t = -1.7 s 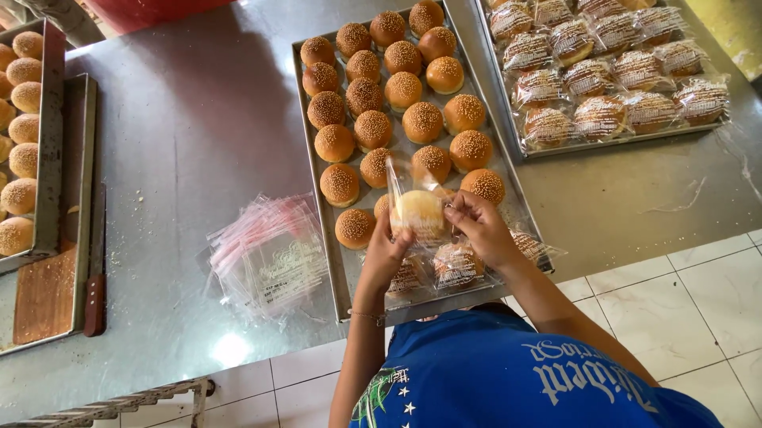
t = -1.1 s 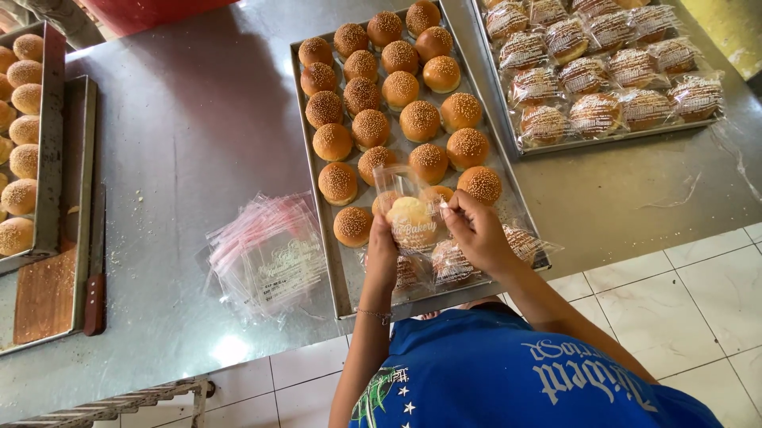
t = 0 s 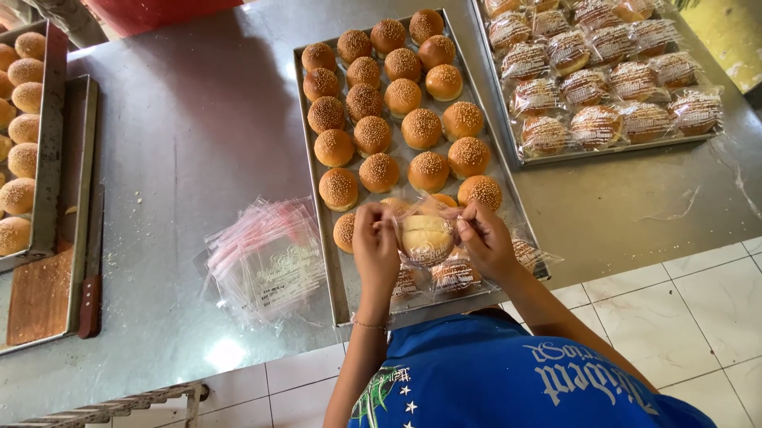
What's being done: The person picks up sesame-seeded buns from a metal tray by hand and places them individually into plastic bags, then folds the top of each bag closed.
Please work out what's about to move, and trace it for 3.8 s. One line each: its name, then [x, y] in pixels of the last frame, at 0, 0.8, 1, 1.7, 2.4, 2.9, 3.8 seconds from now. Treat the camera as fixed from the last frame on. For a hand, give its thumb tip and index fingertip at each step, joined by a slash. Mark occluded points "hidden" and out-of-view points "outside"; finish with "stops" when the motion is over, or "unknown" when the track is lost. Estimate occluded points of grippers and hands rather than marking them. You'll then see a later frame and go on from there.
sesame bun in a clear printed bag: [426, 237] [407, 235] [419, 248] [417, 270] [411, 240] [415, 235] [430, 241]
left hand: [387, 212]/[392, 213] [391, 220]/[393, 224] [416, 228]/[405, 234] [433, 247]/[421, 248] [376, 224]/[381, 234] [378, 220]/[383, 231] [424, 267]/[398, 211]
right hand: [461, 219]/[461, 230] [464, 184]/[462, 191] [418, 221]/[415, 221] [436, 259]/[437, 254] [520, 166]/[521, 165] [431, 213]/[432, 212] [465, 228]/[460, 238]

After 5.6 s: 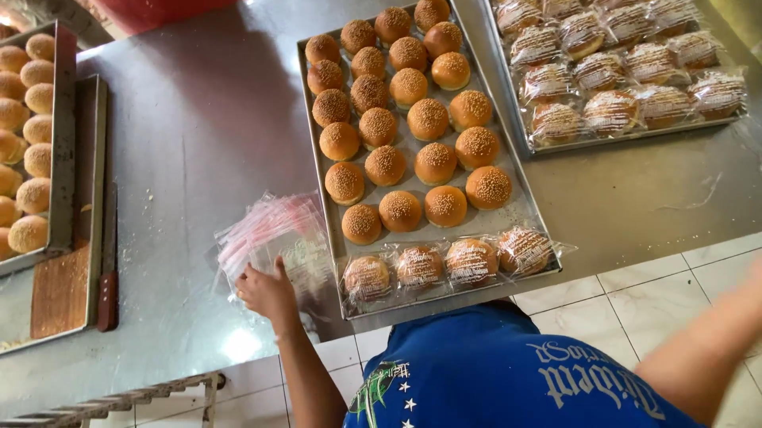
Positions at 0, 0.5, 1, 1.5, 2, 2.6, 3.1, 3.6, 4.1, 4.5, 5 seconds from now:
sesame bun: [488, 187] [479, 192] [480, 192] [482, 202] [486, 195] [452, 239] [456, 268] [439, 265] [434, 246] [436, 289] [435, 296]
clear printed plastic bag: [289, 259] [286, 264] [294, 259] [352, 240] [418, 249] [452, 277] [460, 287] [447, 277] [447, 264] [445, 291] [442, 286]
left hand: [281, 261]/[252, 267] [277, 252]/[247, 254] [273, 256]/[274, 260] [335, 241]/[335, 244] [412, 243]/[408, 241] [450, 264]/[442, 256] [460, 270]/[448, 250] [431, 232]/[436, 242] [410, 211]/[433, 228] [436, 221]/[454, 216] [418, 218]/[434, 212]

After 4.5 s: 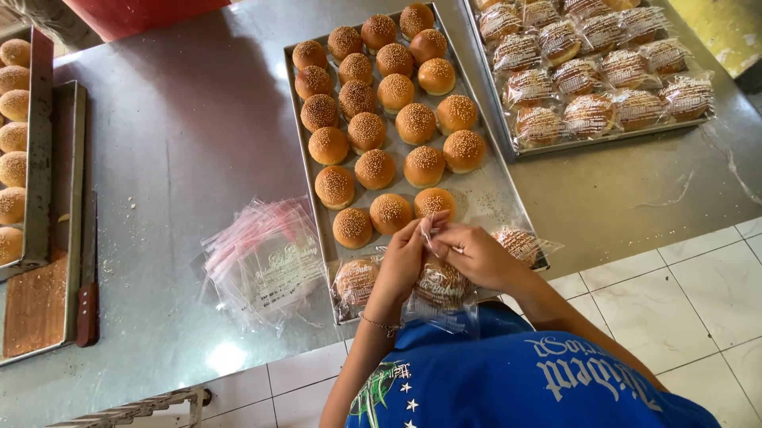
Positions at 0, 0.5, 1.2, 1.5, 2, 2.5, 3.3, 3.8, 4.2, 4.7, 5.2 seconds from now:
sesame bun: [439, 279] [439, 286] [453, 262] [446, 266] [433, 277] [422, 266] [442, 258] [441, 266] [442, 271] [425, 251] [430, 244]
clear printed plastic bag: [441, 288] [439, 282] [453, 258] [448, 265] [433, 282] [422, 267] [453, 258] [455, 266] [453, 274] [428, 251] [435, 242]
left hand: [432, 218]/[449, 214] [414, 215]/[429, 210] [423, 226]/[429, 228] [425, 225]/[426, 234] [396, 207]/[400, 215] [369, 213]/[391, 220] [434, 244]/[420, 246] [444, 257]/[426, 259] [444, 259]/[427, 259] [393, 232]/[392, 244] [390, 229]/[388, 240]
right hand: [429, 246]/[431, 262] [451, 247]/[442, 256] [466, 234]/[462, 251] [476, 239]/[469, 265] [446, 283]/[433, 253] [432, 264]/[439, 261] [434, 237]/[433, 244] [442, 254]/[450, 260] [444, 266]/[444, 263] [522, 176]/[517, 177] [448, 228]/[445, 224]

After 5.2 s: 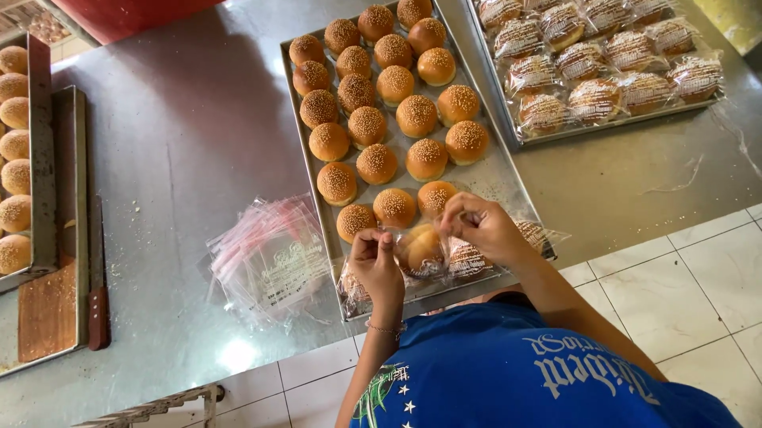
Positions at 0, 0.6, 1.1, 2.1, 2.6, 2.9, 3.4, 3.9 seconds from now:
sesame bun: [420, 250] [423, 238] [451, 208] [484, 192] stops
clear printed plastic bag: [423, 250] [423, 239] [450, 208] [484, 192] stops
sesame bun: [436, 199] [436, 199] [436, 199] [439, 206] [440, 221] [440, 218] [430, 204] [420, 219]
clear printed plastic bag: hidden hidden [290, 260] [301, 251] [351, 254] [387, 243] [413, 260] [423, 263]
left hand: [387, 228]/[385, 239] [391, 229]/[384, 238] [292, 252]/[265, 260] [294, 260]/[290, 253] [334, 249]/[332, 259] [374, 244]/[365, 247] [416, 252]/[400, 253] [432, 254]/[414, 256]
right hand: [446, 225]/[443, 221] [461, 226]/[450, 223] [483, 181]/[472, 189] [434, 200]/[441, 190] [435, 219]/[440, 200] [436, 221]/[437, 200] [446, 178]/[412, 178] [429, 218]/[406, 191]

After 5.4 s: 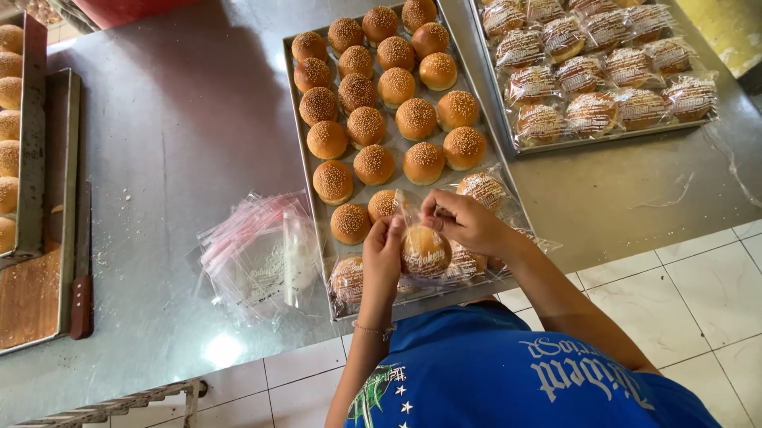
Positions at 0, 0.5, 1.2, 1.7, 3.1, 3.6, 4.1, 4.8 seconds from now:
sesame bun: [425, 251] [429, 243] [425, 250] [422, 250] [416, 228] [422, 232] [418, 218] [442, 214]
clear printed plastic bag: [425, 244] [428, 243] [429, 253] [421, 249] [416, 229] [420, 234] [418, 220] [439, 215]
clear printed plastic bag: [295, 256] [295, 256] [295, 256] [295, 256] [295, 256] [295, 256] [336, 247] [340, 257]
left hand: [393, 218]/[406, 222] [389, 210]/[399, 208] [437, 237]/[420, 239] [414, 236]/[404, 242] [372, 217]/[373, 229] [381, 221]/[385, 220] [355, 224]/[337, 230] [358, 277]/[340, 250]
right hand: [423, 223]/[425, 223] [437, 226]/[436, 228] [438, 243]/[439, 241] [457, 203]/[463, 213] [435, 209]/[438, 206] [446, 205]/[436, 204] [454, 197]/[449, 206] [438, 227]/[434, 196]

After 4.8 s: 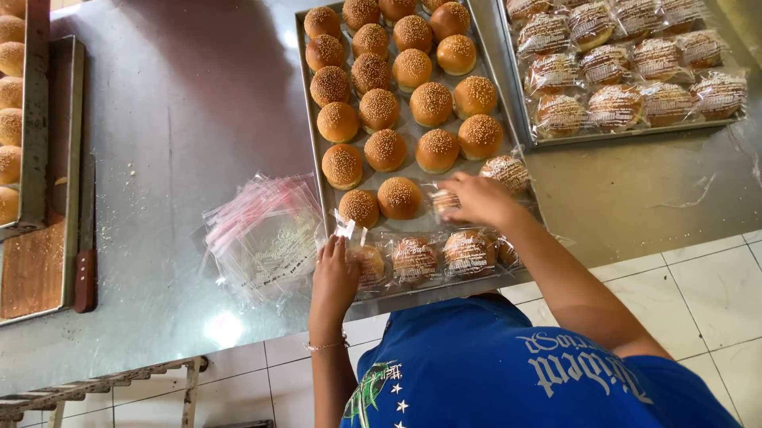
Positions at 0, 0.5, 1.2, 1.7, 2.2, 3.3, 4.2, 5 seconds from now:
sesame bun: [451, 202] [427, 213] stops
clear printed plastic bag: [449, 202] [424, 214] stops
sesame bun: [399, 197] [400, 201] [404, 224] [393, 213] [398, 215] [406, 262] [401, 278] [407, 244]
clear printed plastic bag: [345, 241] [332, 244] [354, 242] [403, 258] [402, 259] [404, 294] [403, 284] [410, 239]
left hand: [360, 263]/[343, 236] [334, 258]/[327, 253] [344, 253]/[339, 248] [389, 261]/[382, 255] [390, 255]/[381, 246] [395, 244]/[386, 223] [398, 230]/[407, 231] [378, 195]/[394, 187]
right hand: [443, 217]/[441, 185] [388, 197]/[408, 187] [398, 222]/[403, 209] [404, 193]/[385, 185] [405, 190]/[394, 185] [398, 248]/[397, 230] [423, 273]/[403, 248] [425, 217]/[425, 216]

